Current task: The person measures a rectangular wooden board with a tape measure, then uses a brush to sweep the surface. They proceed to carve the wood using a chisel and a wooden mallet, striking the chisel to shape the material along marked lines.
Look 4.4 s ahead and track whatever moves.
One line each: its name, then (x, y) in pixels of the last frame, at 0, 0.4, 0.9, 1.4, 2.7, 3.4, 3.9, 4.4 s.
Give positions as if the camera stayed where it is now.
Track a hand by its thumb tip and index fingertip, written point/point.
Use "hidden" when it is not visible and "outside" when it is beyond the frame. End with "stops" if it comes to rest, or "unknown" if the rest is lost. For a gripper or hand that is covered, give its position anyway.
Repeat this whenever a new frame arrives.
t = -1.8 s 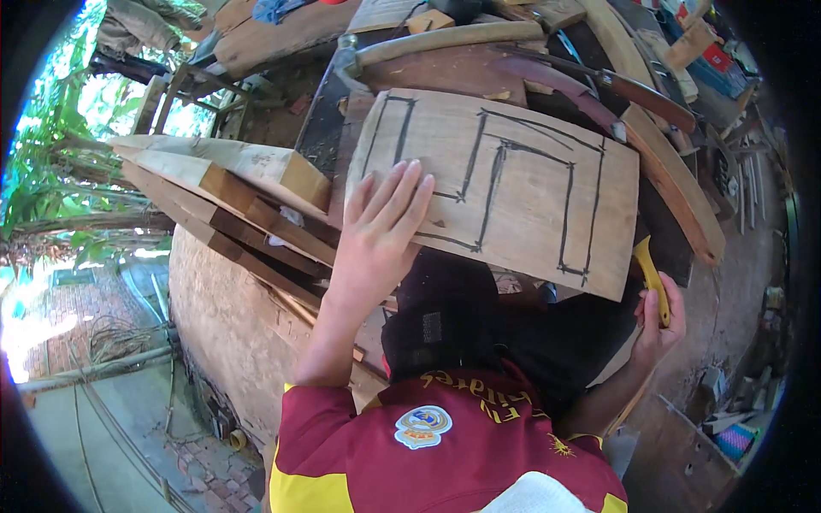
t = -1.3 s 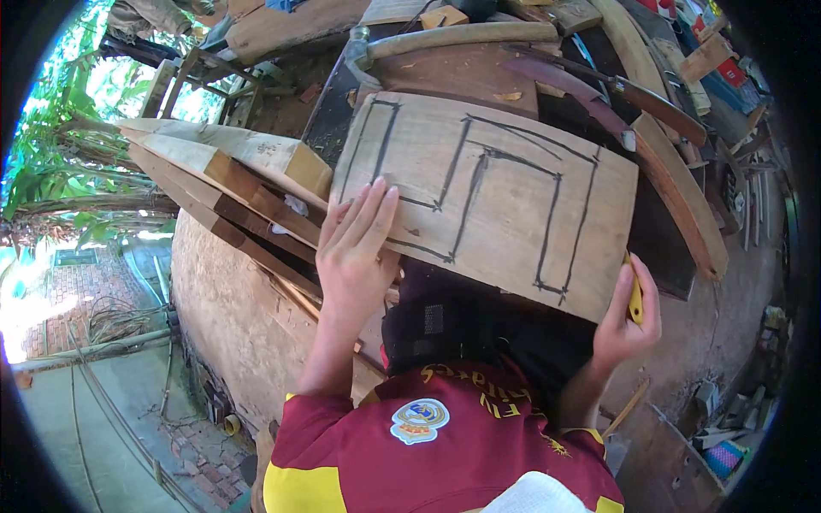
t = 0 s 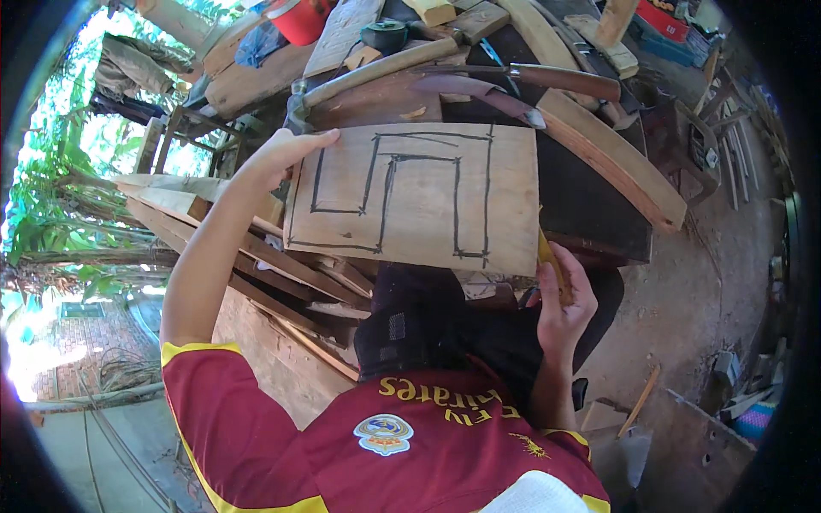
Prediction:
yellow-handled paintbrush: (548, 256) hidden hidden hidden (521, 191) (458, 137) stops
narrow chisel with reddish-brown handle: (539, 76) (539, 76) (539, 76) (539, 76) (539, 76) (541, 75) (542, 73) (593, 160)
left hand: (338, 133)/(322, 149) (333, 146)/(317, 156) (334, 144)/(312, 156) (392, 246)/(381, 223) (418, 272)/(405, 219) (413, 265)/(399, 218) (413, 260)/(401, 212) (356, 258)/(346, 216)
right hand: (547, 266)/(553, 243) (537, 257)/(541, 236) (542, 254)/(555, 211) (553, 264)/(547, 211) (566, 229)/(570, 198) (589, 106)/(607, 73) (579, 88)/(587, 70) (643, 191)/(655, 171)

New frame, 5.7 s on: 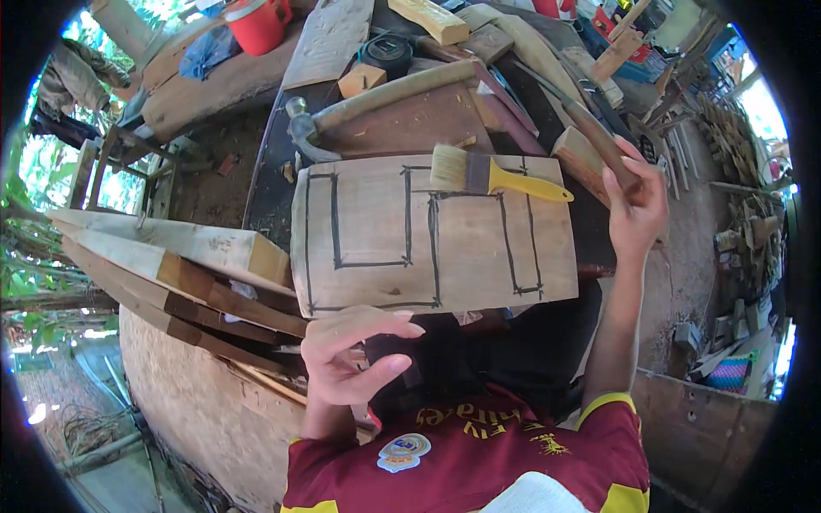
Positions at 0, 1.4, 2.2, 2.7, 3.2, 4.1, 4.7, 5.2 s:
yellow-handled paintbrush: (494, 177) (494, 177) (494, 177) (494, 177) (494, 177) (505, 118) (548, 85) (548, 85)
narrow chisel with reddish-brown handle: (590, 128) hidden (573, 128) stops
wide chisel with thick wooden handle: (443, 51) (452, 50) (709, 238) (547, 370) (523, 362) (501, 405) (508, 390) (535, 384)
long wooden block mallet: (588, 167) (588, 167) (588, 167) (610, 186) (606, 202) (619, 225) stops
left hand: (406, 356)/(405, 325) (426, 414)/(441, 388) (509, 349)/(506, 328) (530, 376)/(566, 343) (530, 363)/(532, 353) (533, 410)/(508, 407) (537, 395)/(516, 391) (560, 392)/(544, 383)
right hand: (609, 168)/(624, 161) (466, 65)/(490, 56) (707, 276)/(740, 212) (628, 213)/(659, 193) (619, 244)/(648, 227) (552, 146)/(556, 127) (584, 266)/(584, 248) (546, 301)/(566, 261)

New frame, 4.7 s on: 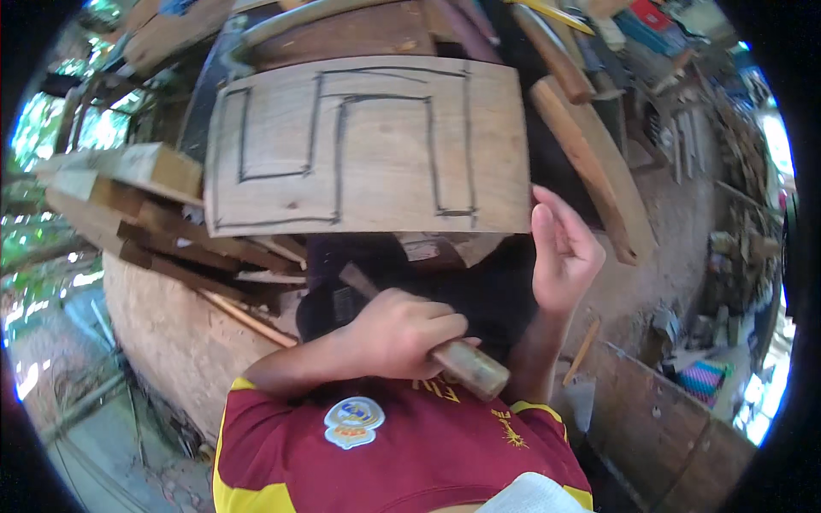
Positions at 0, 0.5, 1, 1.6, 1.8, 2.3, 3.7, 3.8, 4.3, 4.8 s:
wide chisel with thick wooden handle: (434, 339) (466, 335) (446, 336) (487, 357) (476, 354) (476, 351) (435, 326) (437, 324) (444, 337) (489, 343)
left hand: (470, 352)/(444, 341) (498, 355)/(479, 339) (488, 357)/(462, 343) (506, 390)/(512, 373) (515, 390)/(494, 370) (497, 382)/(492, 366) (445, 347)/(450, 327) (447, 348)/(452, 328) (483, 355)/(463, 344) (520, 375)/(520, 357)
right hand: (549, 208)/(553, 188) (497, 241)/(528, 199) (479, 238)/(519, 196) (480, 233)/(516, 191) (492, 226)/(523, 191) (483, 226)/(518, 189) (595, 155)/(498, 114) (595, 158)/(498, 118) (507, 156)/(499, 131) (568, 146)/(586, 135)

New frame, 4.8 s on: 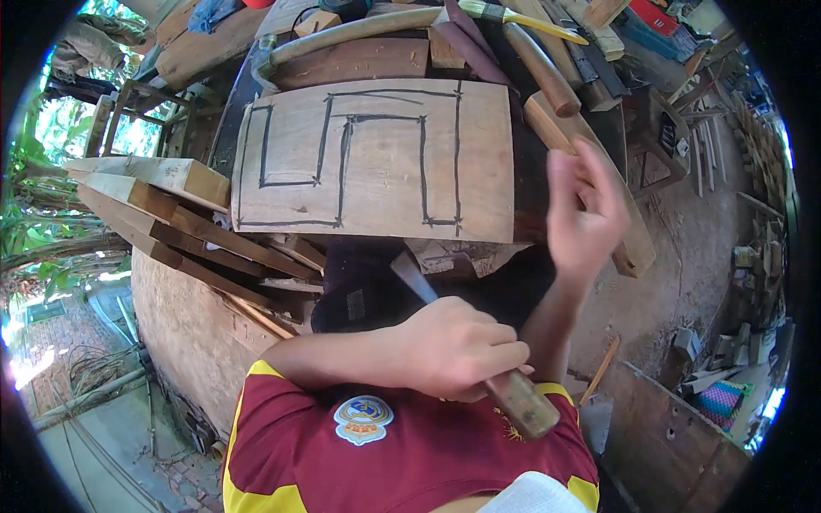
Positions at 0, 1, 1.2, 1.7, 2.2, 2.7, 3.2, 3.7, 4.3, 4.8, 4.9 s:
wooden board with black marked lines: (375, 159) (375, 159) (375, 159) (375, 159) (413, 184) (497, 232) (484, 265) (529, 284) (531, 288) (488, 251) (445, 246)
wide chisel with thick wooden handle: (477, 349) (589, 275) (584, 264) (350, 239) (227, 107) (253, 108) (273, 129) (322, 231) (284, 203) (277, 194) (278, 203)
long wooden block mallet: (593, 173) (578, 159) (575, 154) (581, 167) stops
plain brown wooden slab with a knot: (349, 64) (349, 64) (349, 64) (349, 64) (349, 64) (332, 125) (350, 128) (348, 136) (334, 122) (334, 113) (328, 120)
left hand: (507, 381)/(506, 363) (592, 290)/(599, 268) (598, 272)/(597, 252) (361, 239)/(362, 217) (264, 102)/(231, 128) (288, 107)/(255, 128) (298, 150)/(270, 155) (337, 218)/(352, 175) (301, 203)/(317, 153) (301, 193)/(312, 153) (301, 201)/(313, 162)
right hand: (555, 157)/(575, 145) (586, 193)/(616, 165) (583, 193)/(617, 161) (522, 198)/(535, 168) (552, 215)/(550, 186) (632, 296)/(631, 274) (625, 308)/(622, 280) (650, 340)/(654, 319) (639, 339)/(643, 321) (611, 297)/(608, 282) (585, 268)/(579, 254)

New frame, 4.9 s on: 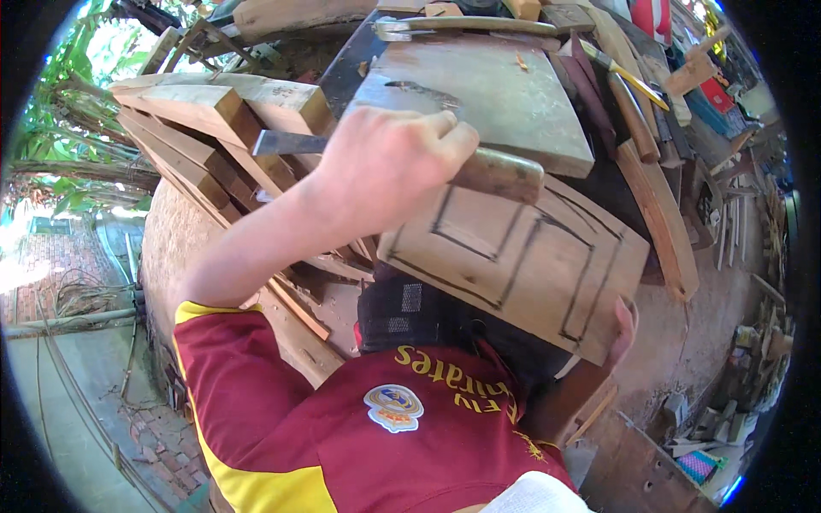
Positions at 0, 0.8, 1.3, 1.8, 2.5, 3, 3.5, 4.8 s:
wooden board with black marked lines: (516, 254) (359, 154) (473, 217) (493, 234) hidden hidden hidden hidden
wide chisel with thick wooden handle: (408, 159) (423, 214) (365, 247) (399, 228) (390, 255) (376, 260) (365, 258) (396, 270)
plain brown wooden slab with a knot: (472, 103) (465, 113) (478, 106) (478, 5) (496, 26) outside outside (482, 6)
left hand: (431, 166)/(461, 133) (449, 220)/(471, 187) (386, 243)/(376, 229) (407, 223)/(405, 216) (414, 253)/(408, 240) (396, 257)/(391, 244) (382, 256)/(375, 246) (424, 274)/(408, 266)
right hand: (625, 304)/(620, 291) (550, 226)/(565, 168) (539, 185)/(538, 142) (617, 27)/outside (585, 55)/(592, 9) outside outside (485, 265)/(490, 260)

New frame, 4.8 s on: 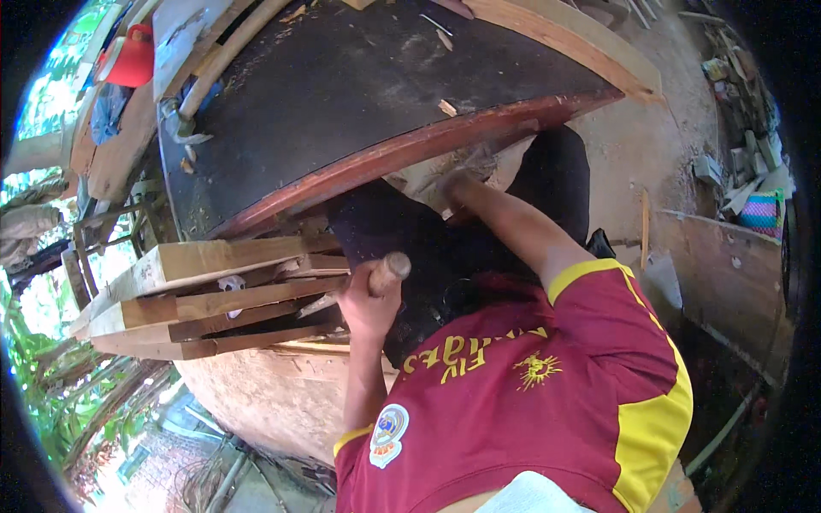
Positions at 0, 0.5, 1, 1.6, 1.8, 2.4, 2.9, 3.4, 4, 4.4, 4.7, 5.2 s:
wooden board with black marked lines: hidden hidden (578, 166) (406, 117) (368, 133) (326, 146) (319, 133) (324, 124) (334, 116) stops
wide chisel with thick wooden handle: (372, 282) (361, 299) (334, 271) (314, 309) (346, 302) (325, 271) (307, 258) (302, 243) (601, 120) (601, 71) (588, 54) (612, 66)
long wooden block mallet: (571, 36) (571, 36) (571, 36) (571, 36) (571, 36) (571, 36) (571, 36) (571, 36) (554, 25) (538, 15) (533, 11) (545, 18)
left hand: (397, 264)/(379, 269) (380, 284)/(365, 286) (352, 239)/(334, 250) (337, 282)/(316, 283) (367, 288)/(351, 240) (337, 264)/(320, 217) (315, 255)/(297, 210) (307, 247)/(292, 202) (624, 133)/(636, 106) (633, 65)/(618, 46) (620, 54)/(603, 34) (683, 104)/(658, 37)
right hand: (449, 190)/(450, 183) (453, 169)/(448, 161) (702, 173)/(702, 146) (554, 35)/(539, 30) (499, 32)/(491, 20) (448, 72)/(443, 56) (448, 75)/(453, 49) (457, 75)/(463, 45) (580, 57)/(596, 15) (594, 67)/(594, 26) (582, 73)/(590, 29) (592, 62)/(605, 44)

